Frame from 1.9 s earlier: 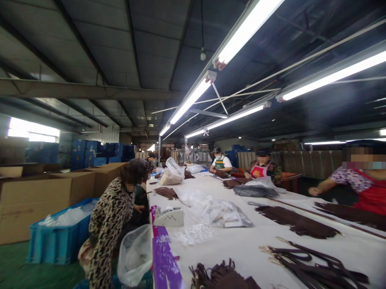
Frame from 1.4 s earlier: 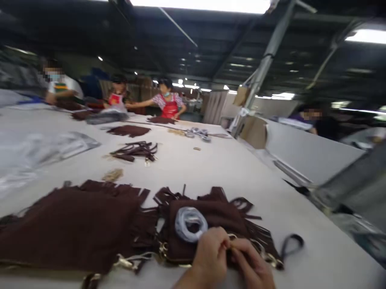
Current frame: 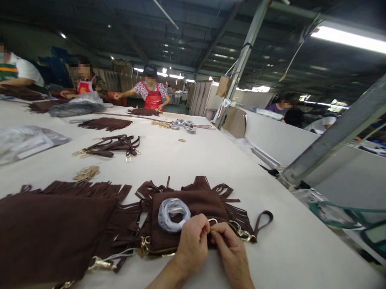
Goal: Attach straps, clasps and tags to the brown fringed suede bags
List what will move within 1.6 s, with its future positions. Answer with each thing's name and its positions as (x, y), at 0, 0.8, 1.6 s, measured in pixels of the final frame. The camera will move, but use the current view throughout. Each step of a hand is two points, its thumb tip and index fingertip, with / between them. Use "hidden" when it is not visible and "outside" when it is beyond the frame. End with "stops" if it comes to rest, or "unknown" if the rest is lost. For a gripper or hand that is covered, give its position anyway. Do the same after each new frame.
left hand: (204, 230)/(206, 236) (206, 230)/(207, 238) (176, 209)/(176, 200)
right hand: (212, 232)/(210, 238) (213, 232)/(212, 238) (235, 237)/(232, 227)

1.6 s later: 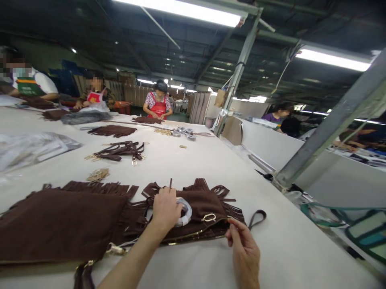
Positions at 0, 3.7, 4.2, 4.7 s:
brown fringed suede bag: (196, 213) (184, 225) (171, 243) hidden
left hand: (179, 206)/(179, 198) (126, 245)/(118, 259) (136, 248)/(151, 244) (52, 237)/(64, 212)
right hand: (230, 228)/(228, 222) (223, 244)/(221, 249) unknown

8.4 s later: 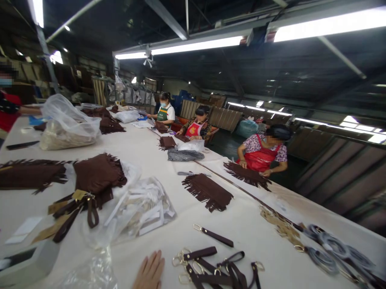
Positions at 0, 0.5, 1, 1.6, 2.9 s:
brown fringed suede bag: (207, 191) (211, 191) (227, 214) (239, 236) hidden
coiled strap in plastic wrap: (186, 173) (186, 173) (200, 185) (207, 196) outside

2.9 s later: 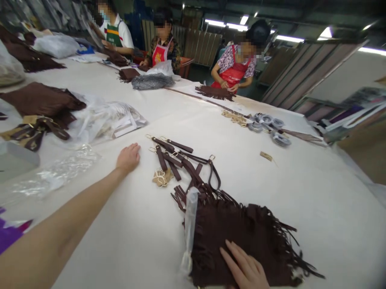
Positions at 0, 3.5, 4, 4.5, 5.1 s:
brown fringed suede bag: (238, 241) (228, 236) (228, 236) (246, 267) (255, 283)
coiled strap in plastic wrap: (191, 218) (159, 263) stops
brown paper tag with string: hidden (155, 188) (148, 162) outside outside
left hand: (138, 154)/(140, 147) (153, 182)/(155, 183) (141, 162)/(135, 162) (163, 256)/(162, 254) outside

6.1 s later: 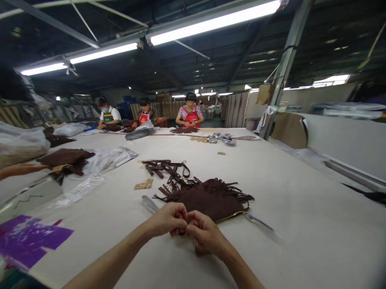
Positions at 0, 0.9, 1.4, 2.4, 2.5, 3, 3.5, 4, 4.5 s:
brown fringed suede bag: (206, 201) (206, 201) (205, 201) (201, 204) (200, 204) (202, 205) (202, 207) (202, 208) (196, 210)
brown paper tag with string: (201, 247) (208, 236) (261, 226) (228, 231) (226, 231) (215, 234) (263, 247) hidden hidden
left hand: (185, 227)/(185, 221) (203, 202)/(208, 203) (198, 211)/(200, 212) (189, 194)/(187, 197) (189, 194)/(186, 197) (189, 197)/(190, 196) (183, 206)/(190, 206) (155, 220)/(158, 225) (158, 223)/(159, 222)
right hand: (184, 226)/(183, 221) (206, 208)/(204, 211) (275, 201)/(271, 204) (193, 205)/(196, 215) (192, 204)/(194, 214) (203, 211)/(208, 219) (248, 211)/(243, 219) (171, 234)/(176, 242) (167, 229)/(165, 235)

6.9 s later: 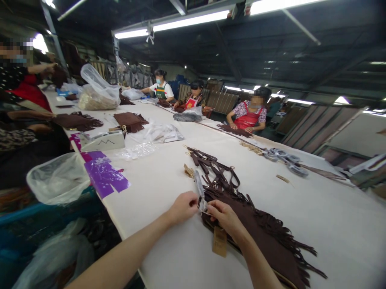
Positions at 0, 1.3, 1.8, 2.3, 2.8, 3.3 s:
brown paper tag with string: (220, 242) hidden hidden hidden hidden (218, 204)
left hand: (195, 208)/(196, 209) (201, 203)/(199, 207) (202, 204)/(200, 206) (200, 205)/(201, 209) (195, 212)/(197, 210) (195, 200)/(193, 198)
right hand: (208, 206)/(208, 211) (205, 202)/(205, 210) (204, 203)/(204, 211) (205, 204)/(205, 211) (206, 202)/(206, 208) (217, 201)/(214, 198)

